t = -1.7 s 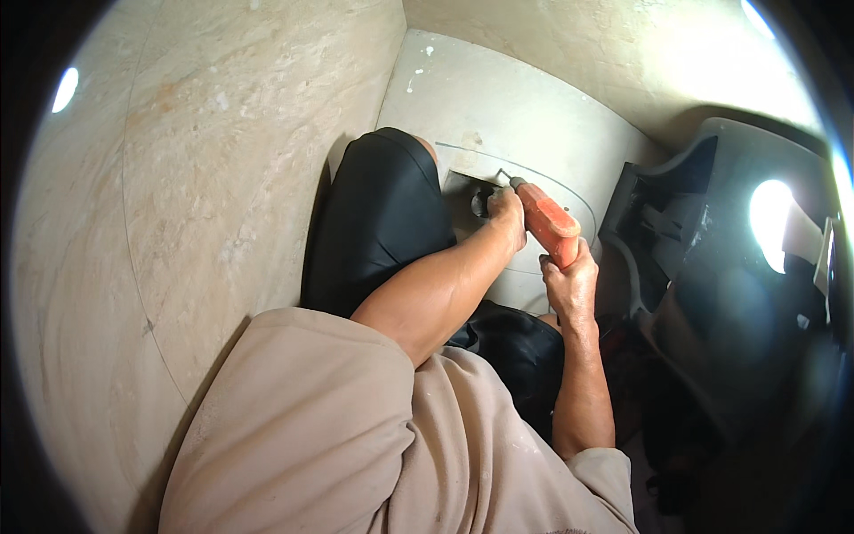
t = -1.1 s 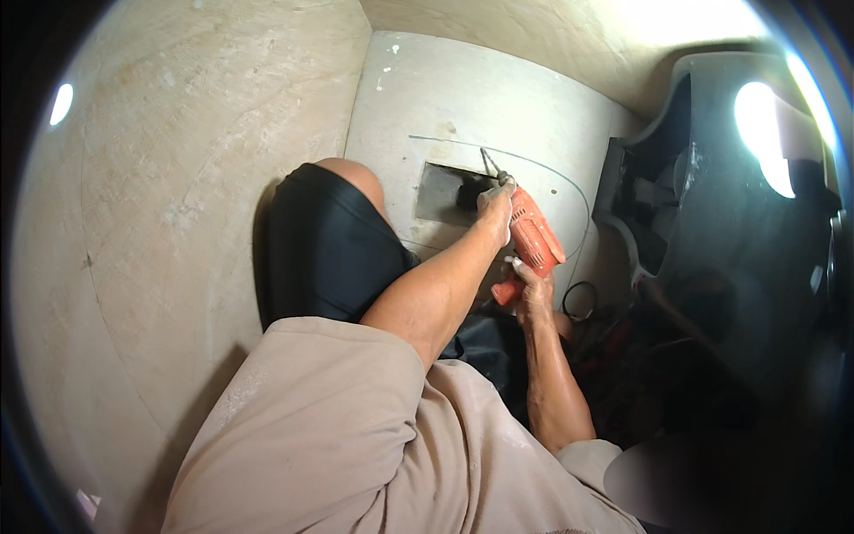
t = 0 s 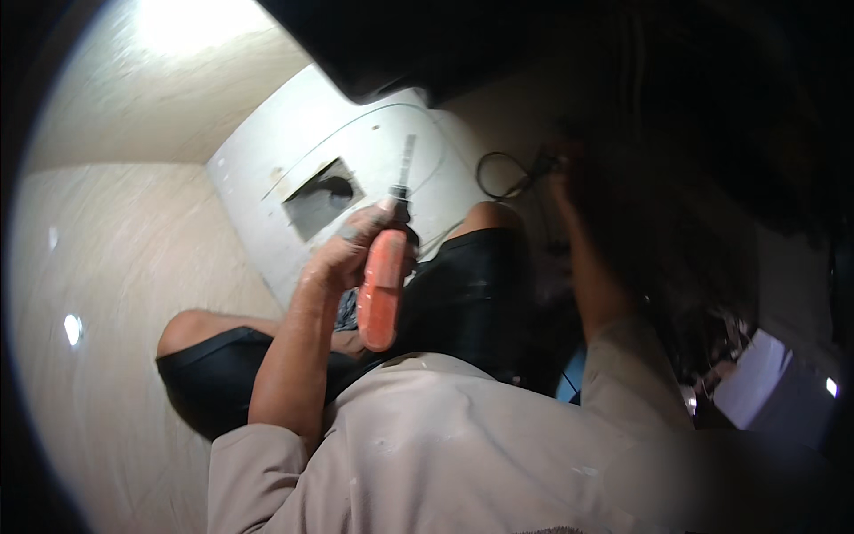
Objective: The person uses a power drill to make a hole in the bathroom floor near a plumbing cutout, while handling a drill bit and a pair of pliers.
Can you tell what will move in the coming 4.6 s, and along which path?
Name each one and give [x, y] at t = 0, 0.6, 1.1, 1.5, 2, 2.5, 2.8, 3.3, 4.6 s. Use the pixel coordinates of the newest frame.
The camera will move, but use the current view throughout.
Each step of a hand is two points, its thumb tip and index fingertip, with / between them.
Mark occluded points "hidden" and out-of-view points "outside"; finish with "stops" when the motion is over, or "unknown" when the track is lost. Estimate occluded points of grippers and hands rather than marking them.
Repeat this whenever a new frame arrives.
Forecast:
orange power drill: [384, 280] [391, 311] [374, 316] [370, 311] [378, 316] [395, 320] [400, 330] [408, 335] [380, 314]
small metal chuck key: hidden hidden hidden hidden [389, 234] [396, 241] [386, 242] [393, 232] [429, 232]
left hand: [385, 195]/[401, 220] [382, 241]/[402, 258] [355, 255]/[376, 258] [359, 250]/[379, 261] [366, 245]/[395, 256] [389, 252]/[410, 264] [388, 254]/[407, 267] [383, 252]/[398, 268] [365, 245]/[375, 255]
right hand: [564, 162]/[570, 145] [549, 163]/[554, 148] [530, 152]/[537, 141] [522, 137]/[523, 129] [402, 242]/[393, 231] [414, 243]/[392, 240] [395, 238]/[379, 240] [388, 228]/[385, 222] [418, 257]/[411, 252]

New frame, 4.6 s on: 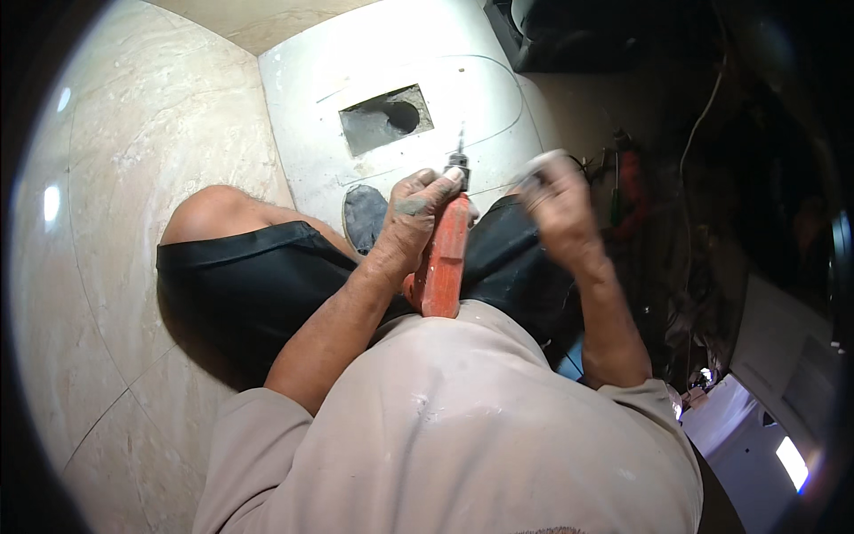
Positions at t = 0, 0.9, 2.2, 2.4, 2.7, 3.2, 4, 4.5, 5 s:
orange power drill: [446, 250] [458, 254] [460, 261] [460, 249] [457, 247] [468, 165] [427, 58] [423, 57] [361, 65]
small metal chuck key: [536, 178] [511, 171] [498, 168] [504, 168] [536, 153] hidden hidden hidden hidden
left hand: [458, 170]/[459, 186] [474, 175]/[487, 194] [480, 177]/[482, 205] [486, 174]/[488, 199] [478, 170]/[481, 194] [407, 105]/[423, 112] [394, 44]/[410, 55] [390, 47]/[405, 56] [400, 16]/[397, 24]
right hand: [515, 199]/[510, 191] [506, 180]/[512, 169] [506, 162]/[501, 155] [508, 172]/[508, 167] [537, 157]/[539, 155] [502, 179]/[495, 167] [438, 83]/[443, 75] [434, 81]/[440, 73] [401, 78]/[403, 62]

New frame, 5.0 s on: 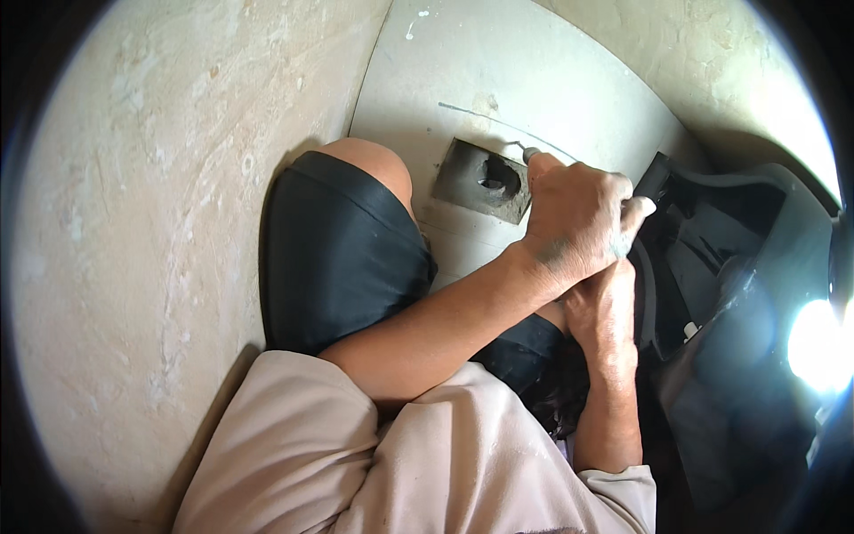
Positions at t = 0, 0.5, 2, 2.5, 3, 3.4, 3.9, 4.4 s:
orange power drill: [544, 174] [547, 178] [548, 162] [549, 209] [551, 204] [543, 194] [563, 199] [558, 201]
left hand: [634, 206]/[620, 198] [611, 228]/[607, 222] [594, 196]/[592, 197] [583, 199]/[559, 192] [577, 201]/[565, 196] [569, 210]/[552, 208] [590, 189]/[576, 182] [583, 192]/[569, 188]
right hand: [565, 259]/[580, 233] [548, 264]/[566, 240] [547, 240]/[573, 211] [529, 236]/[564, 220] [533, 237]/[569, 218] [527, 247]/[562, 227] [545, 224]/[575, 217] [543, 224]/[571, 216]

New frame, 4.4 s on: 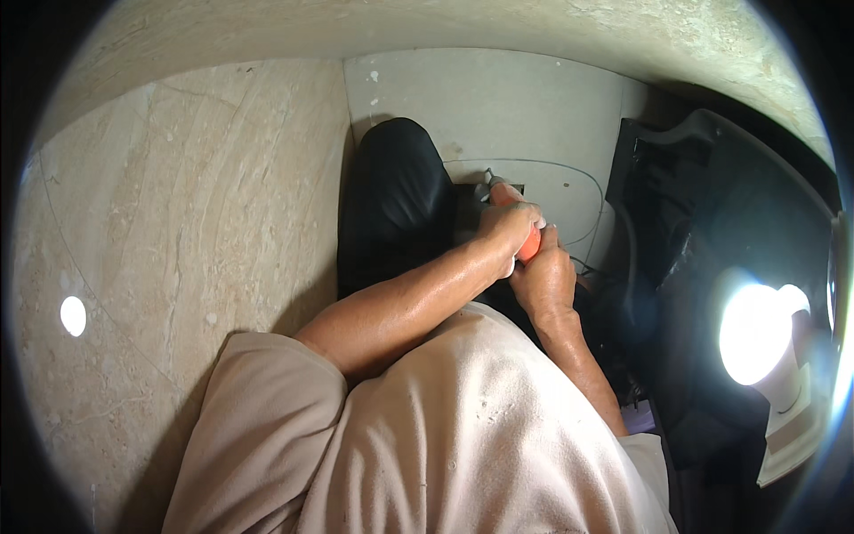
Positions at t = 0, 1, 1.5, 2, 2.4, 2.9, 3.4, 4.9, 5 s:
orange power drill: [523, 232] [517, 215] [514, 206] [505, 226] [529, 214] [526, 199] [524, 203] [500, 216] [501, 217]
left hand: [540, 220]/[532, 216] [547, 206]/[536, 196] [525, 183]/[524, 187] [523, 217]/[517, 219] [543, 190]/[535, 194] [537, 176]/[531, 177] [532, 180]/[530, 184] [506, 195]/[509, 194] [508, 196]/[510, 197]
right hand: [515, 255]/[540, 239] [512, 242]/[538, 223] [509, 228]/[528, 205] [509, 260]/[526, 230] [523, 235]/[541, 214] [520, 222]/[536, 201] [519, 225]/[535, 205] [502, 239]/[521, 218] [503, 239]/[522, 217]

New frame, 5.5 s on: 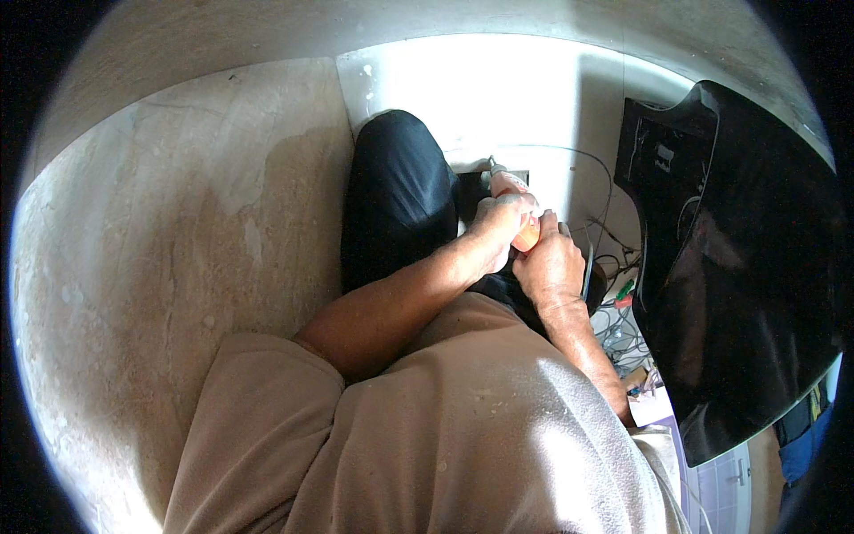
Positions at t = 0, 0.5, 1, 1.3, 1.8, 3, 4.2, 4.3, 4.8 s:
orange power drill: [522, 223] [523, 217] [532, 223] [538, 229] [538, 214] [524, 211] [515, 191] [520, 183] [515, 164]
left hand: [530, 197]/[531, 202] [531, 188]/[531, 191] [549, 200]/[542, 204] [552, 205]/[542, 203] [552, 192]/[545, 197] [536, 184]/[534, 190] [530, 167]/[528, 170] [534, 163]/[531, 166] [540, 151]/[527, 161]
right hand: [524, 246]/[545, 224] [523, 237]/[543, 219] [523, 244]/[545, 225] [525, 240]/[546, 228] [532, 233]/[551, 212] [524, 234]/[546, 205] [515, 213]/[536, 190] [518, 213]/[538, 189] [519, 195]/[538, 172]

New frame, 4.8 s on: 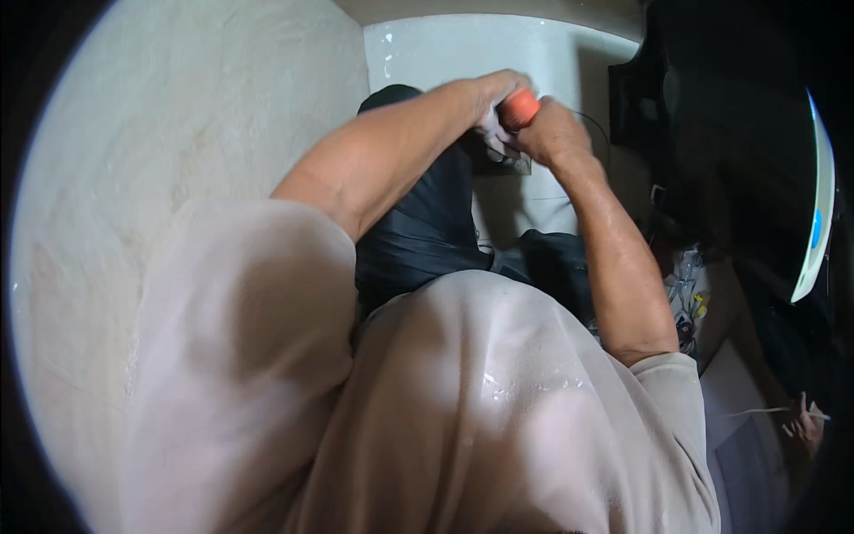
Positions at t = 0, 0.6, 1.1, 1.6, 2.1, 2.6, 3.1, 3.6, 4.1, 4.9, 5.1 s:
orange power drill: [519, 108] [552, 121] [562, 158] [585, 203] [588, 198] [589, 192] [589, 191] [589, 189] [588, 188] stops
left hand: [541, 94]/[530, 112] outside outside [554, 87]/[542, 91] [588, 162]/[579, 168] [588, 133]/[588, 144] [592, 133]/[589, 141] [584, 106]/[585, 115] [574, 95]/[574, 97] [573, 90]/[571, 93] [573, 88]/[572, 92]
right hand: [525, 132]/[542, 117] [555, 143]/[561, 135] [560, 177]/[553, 167] [578, 222]/[571, 209] [577, 216]/[572, 199] stops

